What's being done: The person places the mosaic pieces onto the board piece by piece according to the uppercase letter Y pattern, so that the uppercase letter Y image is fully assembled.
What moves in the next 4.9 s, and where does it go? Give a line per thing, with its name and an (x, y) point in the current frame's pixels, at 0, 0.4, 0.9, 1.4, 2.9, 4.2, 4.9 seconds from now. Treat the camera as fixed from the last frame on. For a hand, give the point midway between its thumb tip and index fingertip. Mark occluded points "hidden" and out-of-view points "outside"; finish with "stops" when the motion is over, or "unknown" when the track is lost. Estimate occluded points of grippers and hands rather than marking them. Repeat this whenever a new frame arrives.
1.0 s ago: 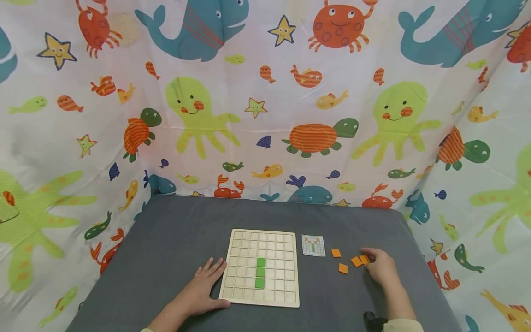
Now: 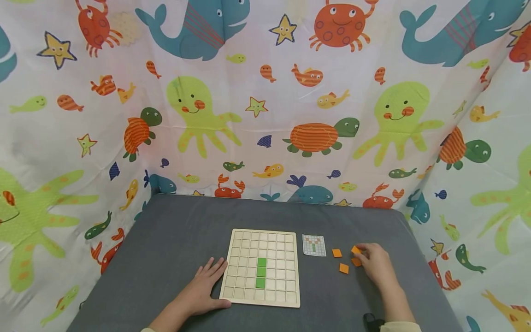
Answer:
orange square mosaic tile: (356, 251) (343, 246) (323, 242) (308, 241) (264, 240) (245, 244) (245, 243)
right hand: (355, 250) (343, 245) (323, 241) (308, 240) (265, 239) (247, 243) (245, 241)

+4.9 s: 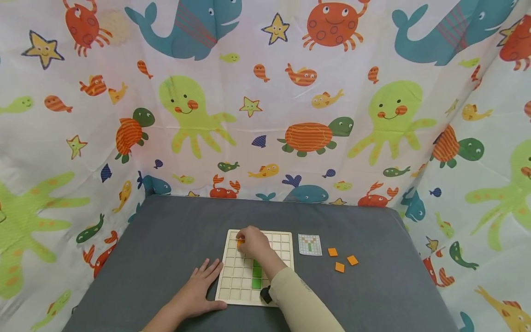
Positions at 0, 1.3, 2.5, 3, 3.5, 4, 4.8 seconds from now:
orange square mosaic tile: (352, 260) (352, 260) (352, 260) (352, 260) (349, 260) (344, 252) (320, 243)
right hand: (240, 242) (289, 235) (343, 244) (354, 259) (349, 260) (344, 252) (321, 242)

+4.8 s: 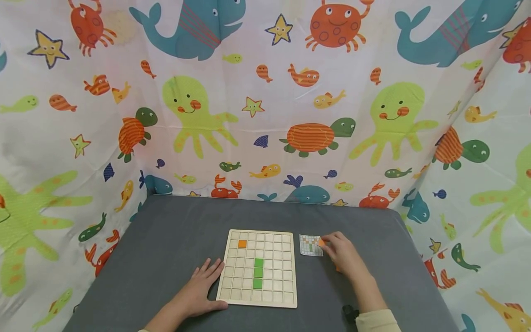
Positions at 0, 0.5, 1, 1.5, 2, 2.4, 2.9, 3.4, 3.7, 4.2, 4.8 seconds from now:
orange square mosaic tile: (321, 243) (306, 243) (289, 243) (273, 244) (259, 247) (254, 248) (252, 252) stops
right hand: (322, 242) (307, 242) (290, 242) (274, 243) (261, 246) (256, 248) (254, 251) (251, 251) (255, 248) (265, 246) (284, 246)

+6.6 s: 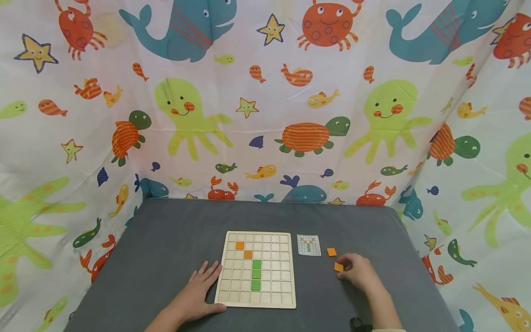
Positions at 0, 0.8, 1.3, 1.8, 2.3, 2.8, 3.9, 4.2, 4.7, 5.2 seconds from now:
orange square mosaic tile: (339, 267) (318, 254) (295, 250) (274, 250) (269, 253) stops
right hand: (339, 267) (318, 254) (295, 250) (275, 249) (269, 251) (267, 255) (298, 244) (313, 245) (328, 251) (331, 253)

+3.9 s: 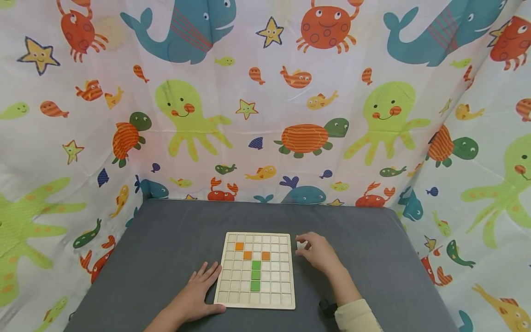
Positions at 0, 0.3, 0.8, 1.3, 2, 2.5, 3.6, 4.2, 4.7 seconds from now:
orange square mosaic tile: (331, 252) (331, 252) (331, 252) (329, 254) (314, 246) (293, 245) (279, 247) (277, 247) (274, 248)
right hand: (297, 245) (312, 246) (327, 252) (330, 254) (314, 245) (294, 245) (280, 246) (278, 246) (274, 246)

